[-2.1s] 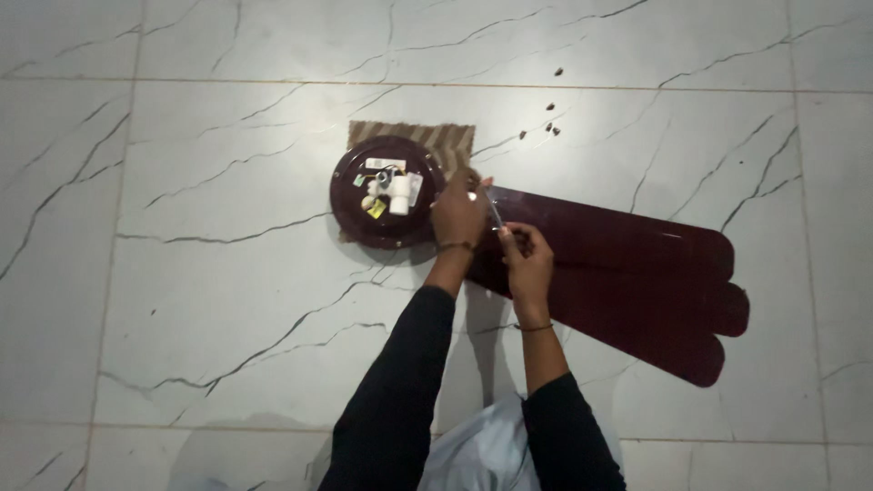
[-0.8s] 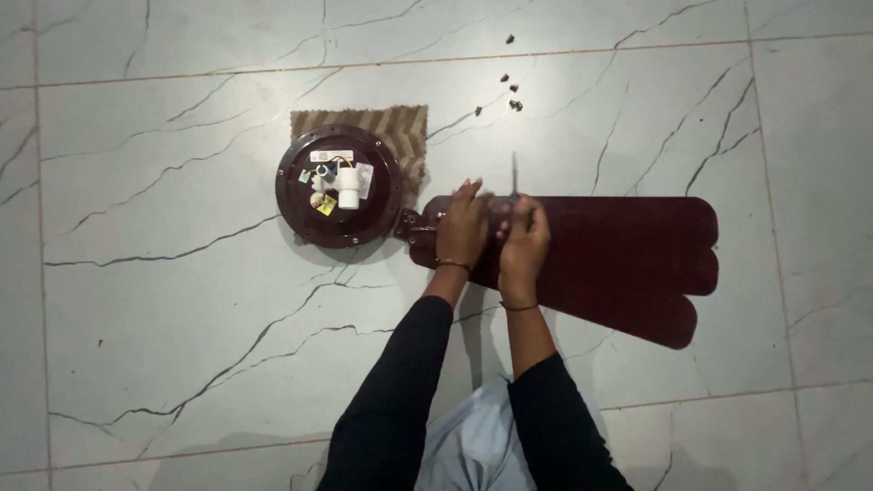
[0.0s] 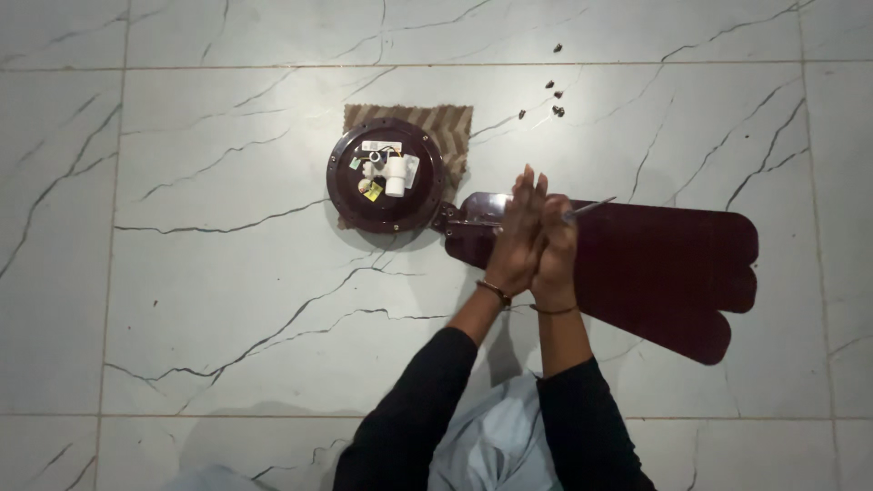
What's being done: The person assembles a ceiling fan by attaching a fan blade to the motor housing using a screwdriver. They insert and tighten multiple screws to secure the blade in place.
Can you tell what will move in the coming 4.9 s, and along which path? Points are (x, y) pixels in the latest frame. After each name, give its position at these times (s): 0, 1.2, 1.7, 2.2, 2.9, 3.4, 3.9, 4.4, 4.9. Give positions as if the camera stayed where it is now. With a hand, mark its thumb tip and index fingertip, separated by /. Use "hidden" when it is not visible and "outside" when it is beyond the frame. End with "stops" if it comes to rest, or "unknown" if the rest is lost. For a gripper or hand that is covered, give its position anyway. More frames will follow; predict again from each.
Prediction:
round maroon fan motor housing: (385, 176) (392, 177) (395, 173) (404, 176) (405, 174) (408, 183) stops
brown patterned cloth: (428, 125) (428, 125) (428, 125) (428, 125) (428, 125) (449, 146) stops
screwdriver: (573, 213) (560, 217) (560, 210) (558, 215) hidden hidden hidden hidden (514, 216)
maroon fan blade: (608, 235) (608, 235) (608, 235) (608, 235) (610, 232) (611, 239) (616, 236) (628, 244) (641, 242)
maroon fan blade: (638, 274) (638, 274) (638, 274) (638, 274) (638, 274) (638, 274) (638, 274) (638, 274) (658, 278)
left hand: (549, 229)/(544, 180) (431, 183)/(357, 155) (425, 176)/(377, 151) (433, 180)/(385, 154) (449, 197)/(374, 155) (405, 236)/(361, 142) (356, 205)/(318, 199) (444, 264)/(434, 257) (478, 261)/(478, 253)
right hand: (557, 206)/(533, 204) (542, 203)/(541, 215) (541, 201)/(536, 212) (537, 205)/(534, 215) (470, 272)/(487, 221) (473, 271)/(499, 224) (470, 271)/(506, 220) (467, 261)/(512, 219) (490, 240)/(533, 215)

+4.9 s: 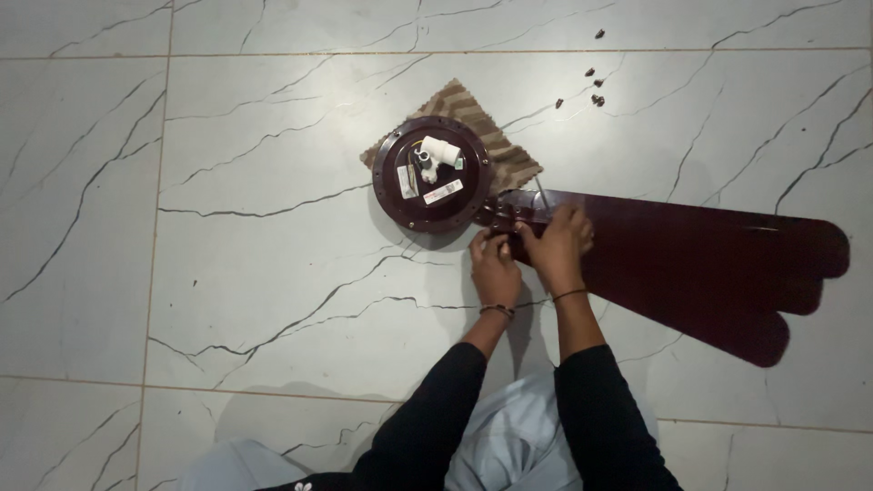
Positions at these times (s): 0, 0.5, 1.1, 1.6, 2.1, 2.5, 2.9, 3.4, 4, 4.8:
round maroon fan motor housing: (431, 173) (431, 173) (433, 175) (450, 184) (476, 166) (463, 178) (459, 180) (444, 173) (439, 178) (444, 187)
brown patterned cloth: (475, 127) (475, 127) (475, 127) (493, 140) (445, 126) (445, 126) (445, 126) (445, 126) (445, 126) (459, 137)
screwdriver: (544, 205) (537, 214) (517, 220) (519, 227) (573, 207) (545, 211) (538, 208) (573, 193) (608, 202) (561, 210)
maroon fan blade: (679, 235) (727, 248) (721, 240) (721, 240) (721, 240) (721, 240) (721, 240) (721, 240) (705, 233) (704, 236)
maroon fan blade: (696, 274) (747, 290) (743, 276) stops
maroon fan blade: (662, 295) (709, 305) (707, 293) stops
left hand: (506, 250)/(506, 241) (459, 245)/(452, 246) (397, 199)/(388, 207) (397, 168)/(393, 178) (417, 165)/(421, 185) (409, 176)/(409, 188) (408, 175)/(403, 180) (477, 198)/(424, 161) (473, 196)/(422, 166) (461, 220)/(423, 158)
right hand: (519, 228)/(565, 203) (523, 219)/(537, 211) (491, 220)/(514, 188) (489, 218)/(502, 234) (529, 199)/(540, 210) (509, 209)/(528, 230) (501, 211)/(520, 230) (537, 190)/(534, 204) (571, 247)/(604, 199) (548, 238)/(557, 205)

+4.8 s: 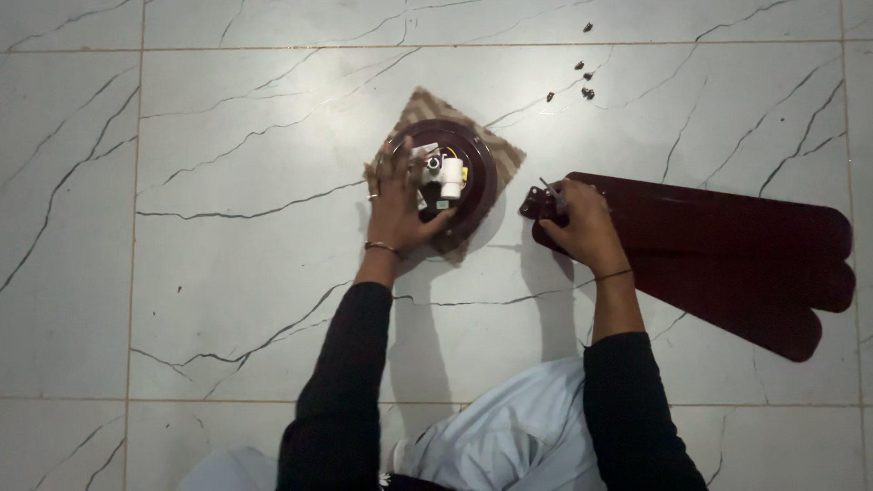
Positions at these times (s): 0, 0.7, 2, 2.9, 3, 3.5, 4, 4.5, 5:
screwdriver: (557, 196) (520, 202) (504, 201) (508, 198) (507, 197) (514, 198) (516, 197) (558, 201) (556, 203)
maroon fan blade: (698, 218) (667, 216) (664, 214) (665, 211) (665, 210) (654, 208) (655, 215) (656, 217) (655, 226)
left hand: (455, 209)/(416, 146) (477, 211)/(404, 170) (439, 253)/(375, 209) (464, 173)/(431, 144) (463, 173)/(429, 144) (456, 172)/(423, 147) (456, 173)/(423, 150) stops
right hand: (544, 225)/(552, 191) (505, 227)/(517, 192) (495, 226)/(511, 203) (493, 221)/(505, 183) (491, 221)/(507, 183) (482, 216)/(508, 191) (483, 222)/(508, 197) (538, 258)/(574, 211) (531, 260)/(574, 205)

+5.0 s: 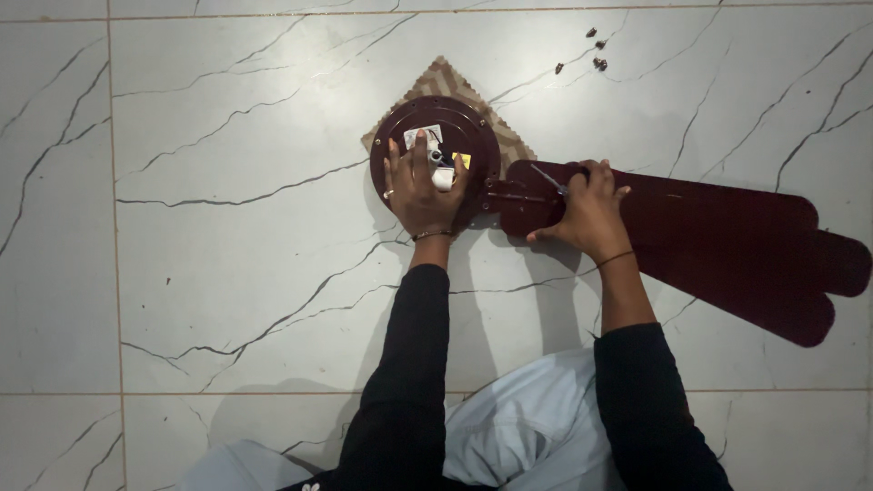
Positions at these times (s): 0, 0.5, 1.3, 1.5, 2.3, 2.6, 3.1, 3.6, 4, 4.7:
maroon fan blade: (657, 209) (657, 214) (657, 238) stops
right hand: (529, 245)/(574, 186) (541, 250)/(569, 194) (536, 259)/(565, 198) (538, 258)/(566, 200) stops

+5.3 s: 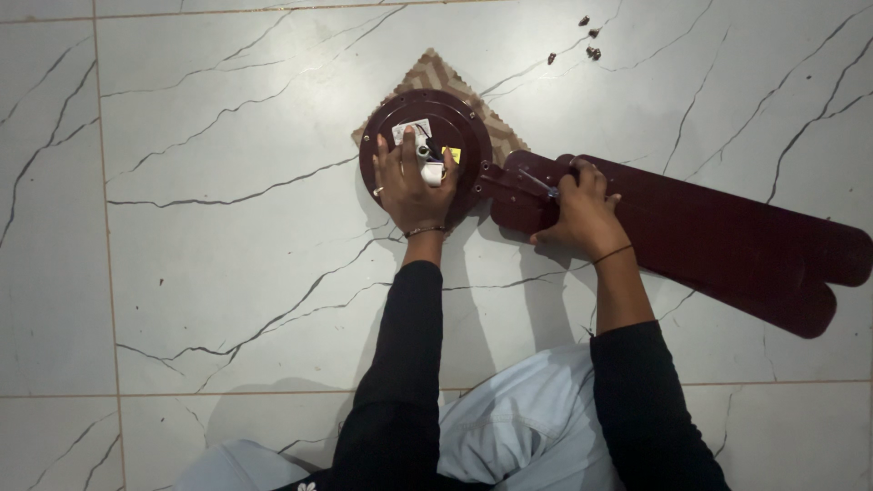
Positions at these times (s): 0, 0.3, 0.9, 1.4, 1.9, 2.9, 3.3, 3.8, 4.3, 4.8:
screwdriver: (546, 187) (547, 188) (547, 186) (548, 186) (548, 187) (548, 188) (547, 188) (548, 186) (572, 155) (623, 165)
left hand: (442, 152)/(410, 128) (443, 153)/(411, 128) (442, 151)/(409, 127) (443, 151)/(409, 127) (443, 151)/(409, 127) (442, 151)/(408, 128) (441, 150)/(407, 128) (442, 151)/(408, 128) (465, 179)/(403, 131) (542, 57)/(522, 62)
right hand: (534, 249)/(560, 199) (535, 248)/(560, 198) (537, 246)/(561, 200) (536, 247)/(560, 201) (537, 248)/(559, 202) (538, 247)/(562, 202) (538, 246)/(562, 204) (535, 247)/(565, 204) (569, 165)/(578, 150) (587, 146)/(615, 173)

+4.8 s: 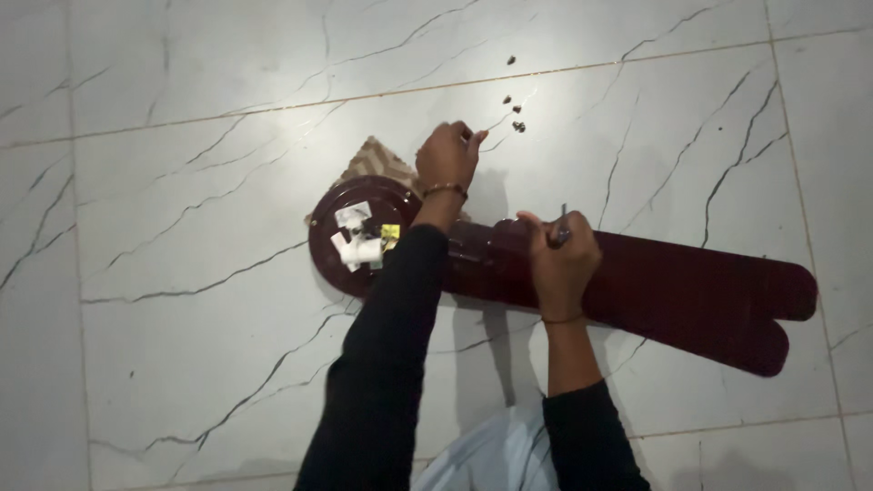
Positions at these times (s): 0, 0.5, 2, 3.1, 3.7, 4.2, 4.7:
round maroon fan motor housing: (367, 237) (367, 237) (367, 237) (379, 226) stops
screwdriver: (561, 230) (566, 213) (502, 219) (447, 247) (449, 242) stops
maroon fan blade: (614, 286) (614, 286) (614, 286) (620, 285) (635, 287) stops
small dark screw: (479, 135) (497, 139) hidden hidden hidden hidden hidden
left hand: (484, 135)/(468, 141) (482, 159)/(481, 160) (462, 222)/(457, 209) (439, 263)/(424, 241) (446, 265)/(428, 237) stops
right hand: (526, 215)/(554, 238) (538, 200)/(552, 214) (471, 231)/(474, 224) (463, 256)/(447, 239) (460, 252)/(451, 241) (448, 252)/(455, 236) (466, 252)/(452, 234)

